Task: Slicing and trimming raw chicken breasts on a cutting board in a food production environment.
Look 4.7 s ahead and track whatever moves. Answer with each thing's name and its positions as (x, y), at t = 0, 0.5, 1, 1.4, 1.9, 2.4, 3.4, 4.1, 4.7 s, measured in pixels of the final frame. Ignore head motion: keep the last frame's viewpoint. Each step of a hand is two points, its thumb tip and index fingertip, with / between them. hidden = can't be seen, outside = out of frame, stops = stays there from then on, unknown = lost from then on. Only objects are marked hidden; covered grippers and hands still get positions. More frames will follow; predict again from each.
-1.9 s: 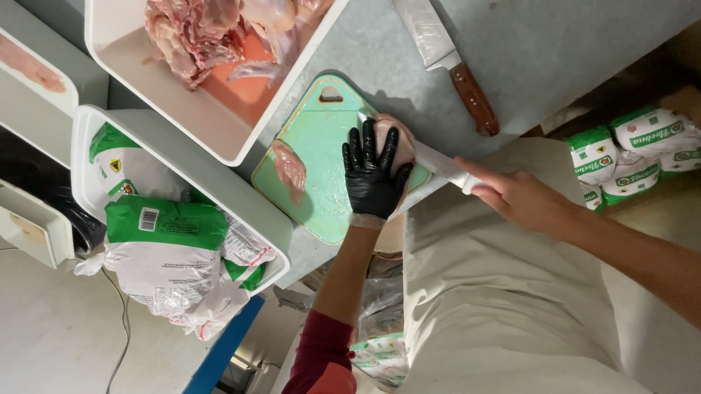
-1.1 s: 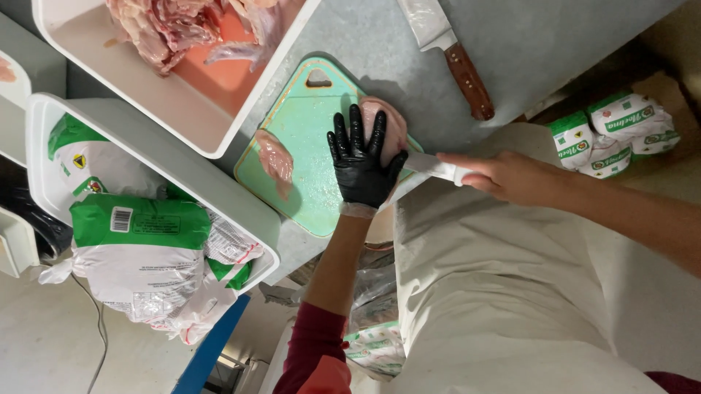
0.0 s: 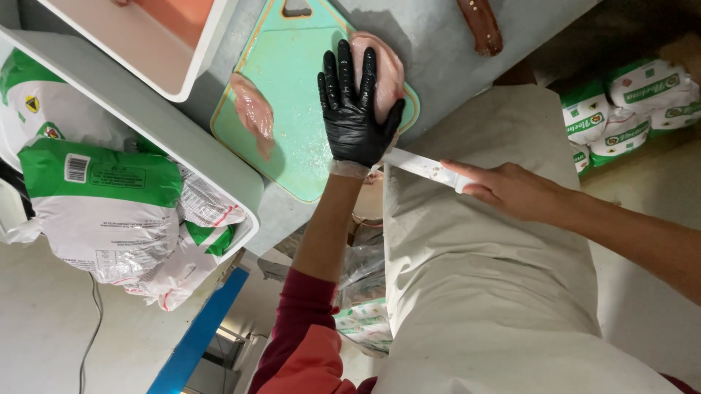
white-handled knife: (414, 164) (425, 148) (371, 167) (430, 135) (443, 94) (426, 73) (413, 106) (407, 127) (408, 161)
thin chicken slice: hidden (293, 115) (281, 152) (243, 119) stops
left hand: (404, 100)/(371, 53) (270, 120)/(267, 126) (265, 168)/(252, 173) (320, 120)/(276, 103) (394, 94)/(382, 50) (393, 100)/(378, 55) (400, 99)/(389, 59) (410, 106)/(387, 55) (408, 99)/(382, 51)
right hand: (468, 191)/(445, 162) (479, 184)/(457, 148) (417, 193)/(392, 168) (478, 189)/(468, 149) (488, 143)/(478, 101) (474, 119)/(455, 82) (461, 133)/(436, 99) (451, 149)/(423, 121) (456, 185)/(433, 156)

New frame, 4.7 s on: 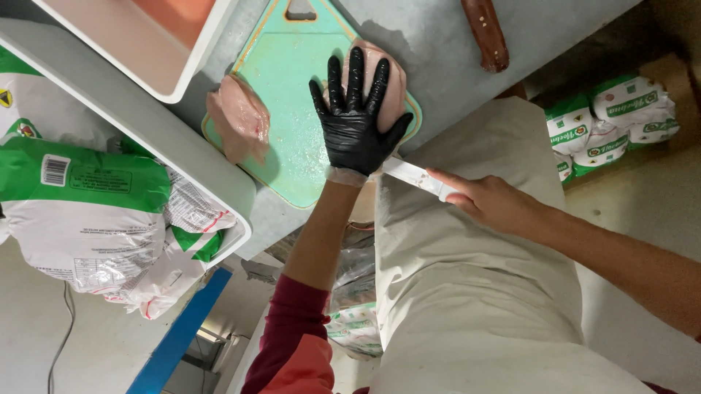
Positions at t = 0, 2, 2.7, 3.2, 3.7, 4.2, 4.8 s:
white-handled knife: (407, 173) (459, 105) (433, 134) (425, 131) (386, 118) (393, 132) (382, 145)
raw chicken breast: (378, 90) (380, 115) (374, 106) (367, 101) stops
left hand: (411, 112)/(387, 63) (378, 115)/(364, 120) (366, 135)/(335, 112) (379, 124)/(344, 93) (379, 127)/(344, 93) stops
right hand: (454, 199)/(432, 169) (494, 173)/(497, 127) (486, 184)/(475, 143) (476, 179)/(465, 145) (437, 156)/(416, 123) (435, 158)/(408, 127) (411, 166)/(387, 134)

